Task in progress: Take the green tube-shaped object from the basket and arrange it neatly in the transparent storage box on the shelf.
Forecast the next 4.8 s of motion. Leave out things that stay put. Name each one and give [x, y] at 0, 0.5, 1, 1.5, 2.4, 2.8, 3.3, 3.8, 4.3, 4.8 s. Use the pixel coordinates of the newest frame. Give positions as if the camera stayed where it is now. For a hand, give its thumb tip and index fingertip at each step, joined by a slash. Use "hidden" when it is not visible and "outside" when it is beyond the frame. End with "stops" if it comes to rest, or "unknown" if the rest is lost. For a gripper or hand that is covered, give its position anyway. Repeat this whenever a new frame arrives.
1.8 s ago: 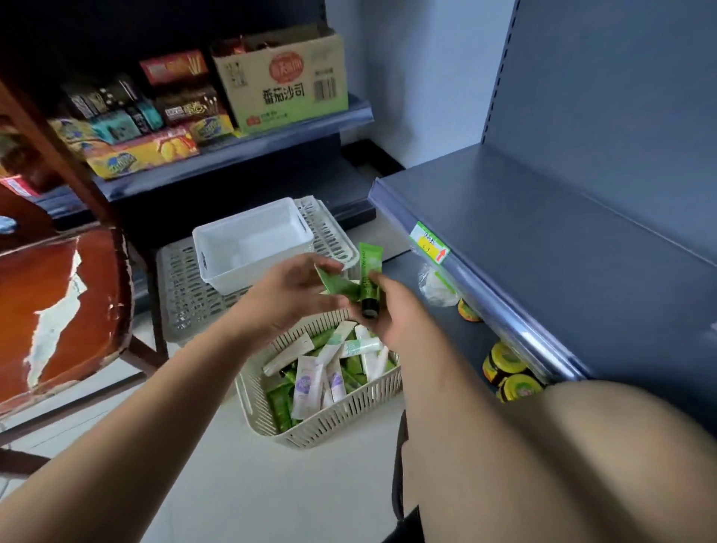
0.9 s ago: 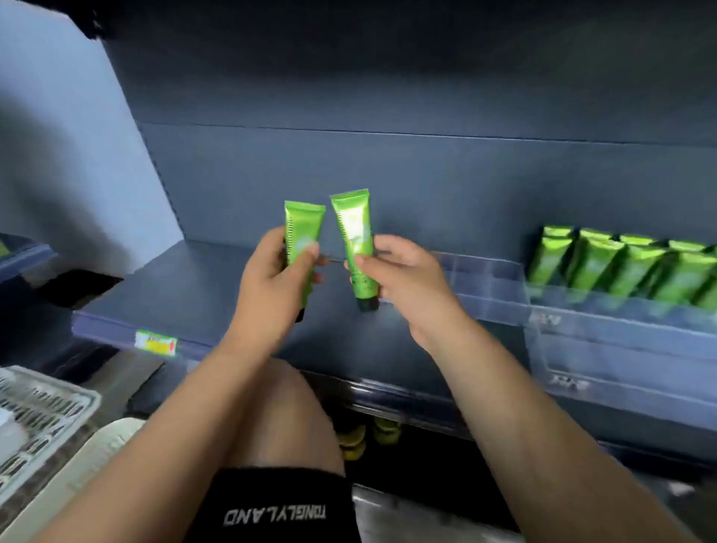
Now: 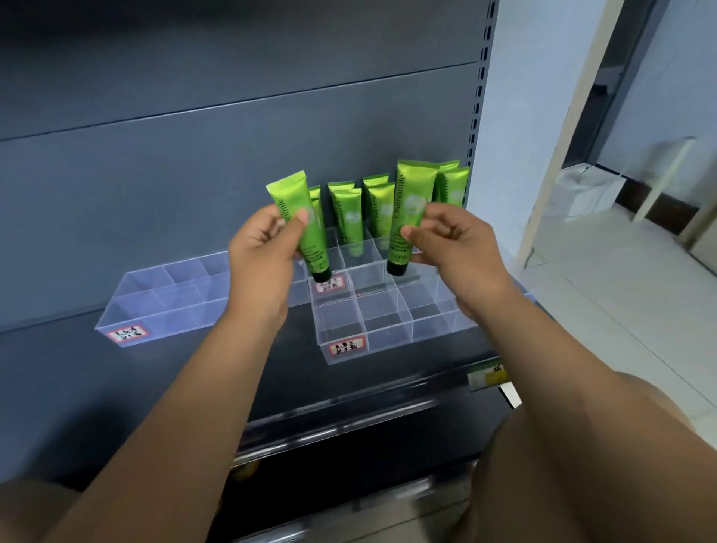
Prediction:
green tube with black cap: [303, 224] [306, 222] [309, 240] stops
green tube with black cap: [409, 215] [361, 203] [360, 222] [355, 233] [355, 230] [358, 230] [357, 230] [356, 230] [355, 222] [355, 222]
left hand: [307, 208]/[307, 222] [310, 219]/[301, 233] [314, 239]/[296, 254] [312, 251]/[302, 236] [311, 250]/[304, 241] [314, 250]/[306, 244] [314, 250]/[306, 246] [314, 251]/[298, 233] [294, 246]/[275, 235] [65, 388]/[27, 369]
right hand: [406, 231]/[413, 214] [357, 214]/[373, 200] [363, 233]/[377, 221] [366, 243]/[374, 236] [372, 237]/[374, 236] [368, 234]/[373, 231] [367, 231]/[374, 231] [374, 239]/[369, 234] [320, 243]/[340, 238] [112, 339]/[145, 280]

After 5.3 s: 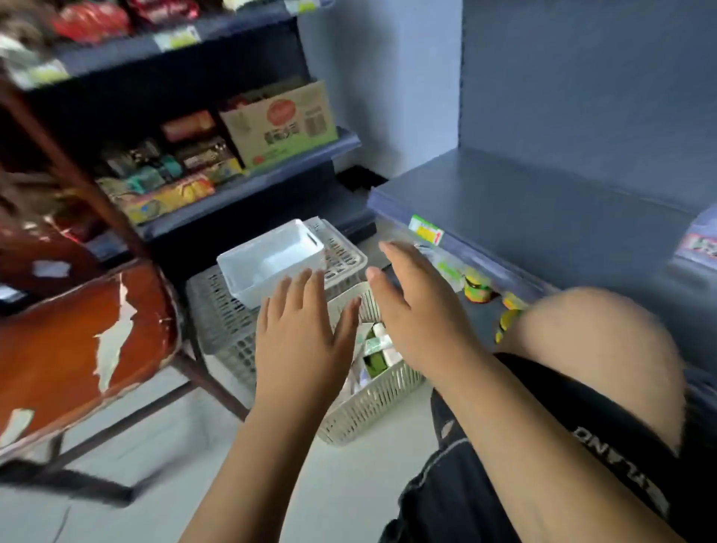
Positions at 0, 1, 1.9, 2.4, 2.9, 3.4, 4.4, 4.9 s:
green tube with black cap: hidden hidden hidden [298, 338] [326, 253] [390, 181] outside hidden
green tube with black cap: hidden hidden hidden [353, 308] [349, 232] [416, 180] outside hidden
left hand: [354, 299]/[318, 272] [311, 367]/[307, 376] [315, 370]/[310, 380] [284, 347]/[284, 348] [335, 271]/[336, 263] [405, 214]/[399, 195] outside outside
right hand: [373, 272]/[378, 248] [372, 334]/[374, 336] [377, 382]/[381, 377] [362, 308]/[363, 315] [368, 258]/[360, 249] [424, 208]/[419, 187] outside unknown

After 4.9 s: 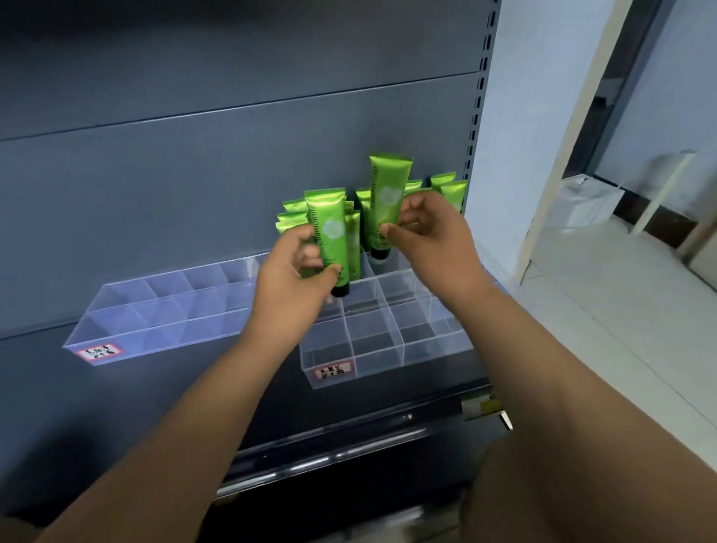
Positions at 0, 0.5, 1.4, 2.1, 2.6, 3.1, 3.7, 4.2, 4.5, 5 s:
green tube with black cap: [330, 238] [391, 223] [404, 237] [392, 238] [384, 239] [384, 239] [387, 253] stops
green tube with black cap: [387, 204] [423, 203] [423, 221] [424, 221] [419, 230] [419, 233] [418, 232] [425, 228] [422, 231] [427, 228]
left hand: [336, 267]/[320, 232] [393, 248]/[387, 220] [408, 241]/[392, 216] [377, 224]/[391, 209] [365, 218]/[377, 199] [370, 213]/[379, 198] [398, 200]/[398, 192] [418, 191]/[418, 198] [413, 195]/[414, 199] [416, 195]/[419, 195]
right hand: [385, 227]/[399, 216] [421, 222]/[434, 211] [424, 239]/[435, 226] [428, 240]/[438, 224] [426, 247]/[434, 234] [429, 250]/[434, 240] [425, 251]/[431, 241] [430, 245]/[436, 233] [434, 241]/[433, 235] [432, 232]/[442, 240]

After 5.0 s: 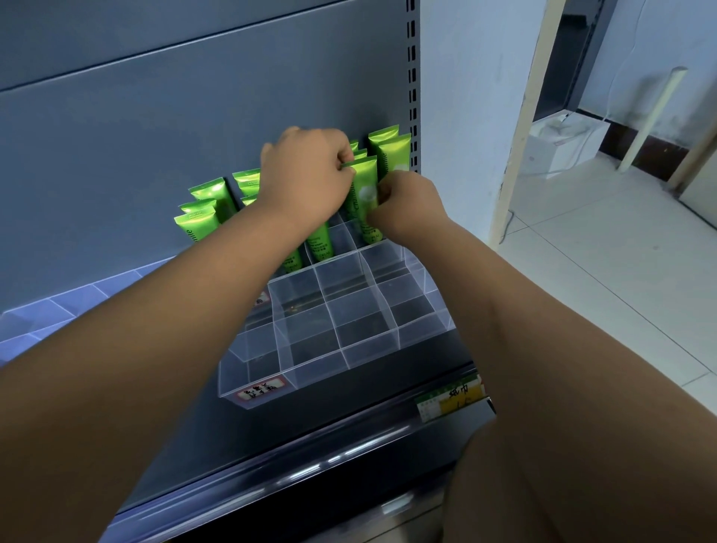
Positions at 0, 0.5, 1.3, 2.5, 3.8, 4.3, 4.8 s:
green tube with black cap: [365, 199] [363, 200] [363, 184] stops
left hand: [344, 160]/[349, 159] [339, 163]/[345, 160] [297, 200]/[265, 181] unknown
right hand: [375, 202]/[386, 211] [371, 201]/[382, 211] [320, 211]/[340, 197] unknown

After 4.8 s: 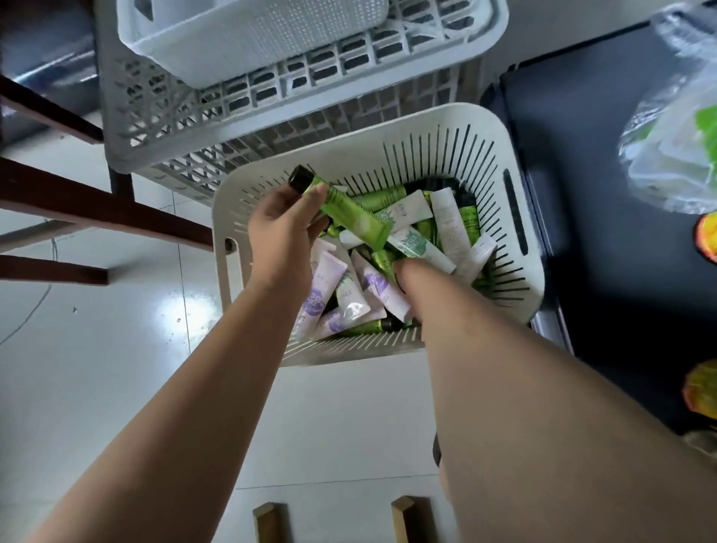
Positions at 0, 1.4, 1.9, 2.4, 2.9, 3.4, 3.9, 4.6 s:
green tube with black cap: [343, 209] [338, 178] hidden hidden hidden hidden hidden hidden
left hand: [327, 196]/[317, 198] [321, 12]/outside unknown

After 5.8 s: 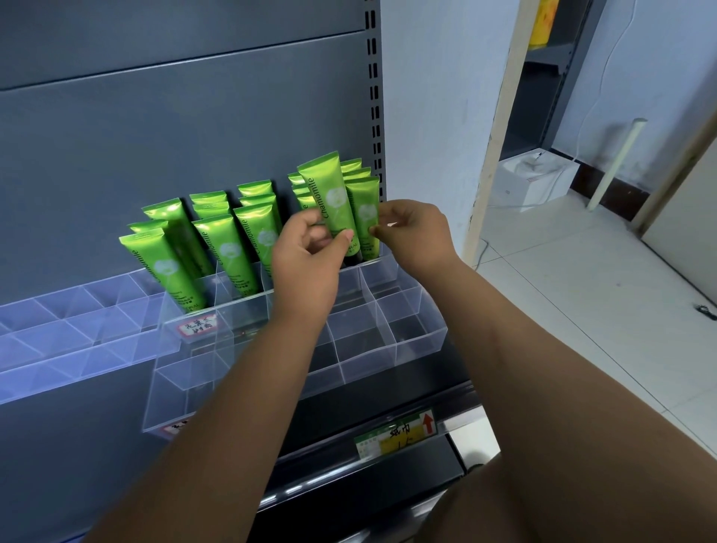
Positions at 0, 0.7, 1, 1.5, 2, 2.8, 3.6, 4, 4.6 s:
green tube with black cap: [333, 203] [335, 202] [336, 201] [343, 206] [326, 202] [311, 215] [324, 210] [355, 218] [366, 220]
green tube with black cap: [365, 216] [367, 217] [368, 218] [363, 205] [359, 202] [364, 215] [368, 214] [375, 210] [369, 185]
left hand: [348, 231]/[325, 211] [349, 232]/[327, 210] [352, 234]/[335, 215] [358, 236]/[343, 217] [346, 234]/[328, 226] [339, 238]/[319, 241] [349, 234]/[331, 231] [363, 245]/[342, 224] [361, 244]/[359, 241]
right hand: [375, 229]/[370, 213] [377, 231]/[373, 217] [376, 234]/[373, 219] [377, 226]/[375, 211] [359, 242]/[361, 222] [376, 227]/[381, 232] [377, 225]/[377, 223] [381, 220]/[392, 219] [378, 237]/[379, 232]

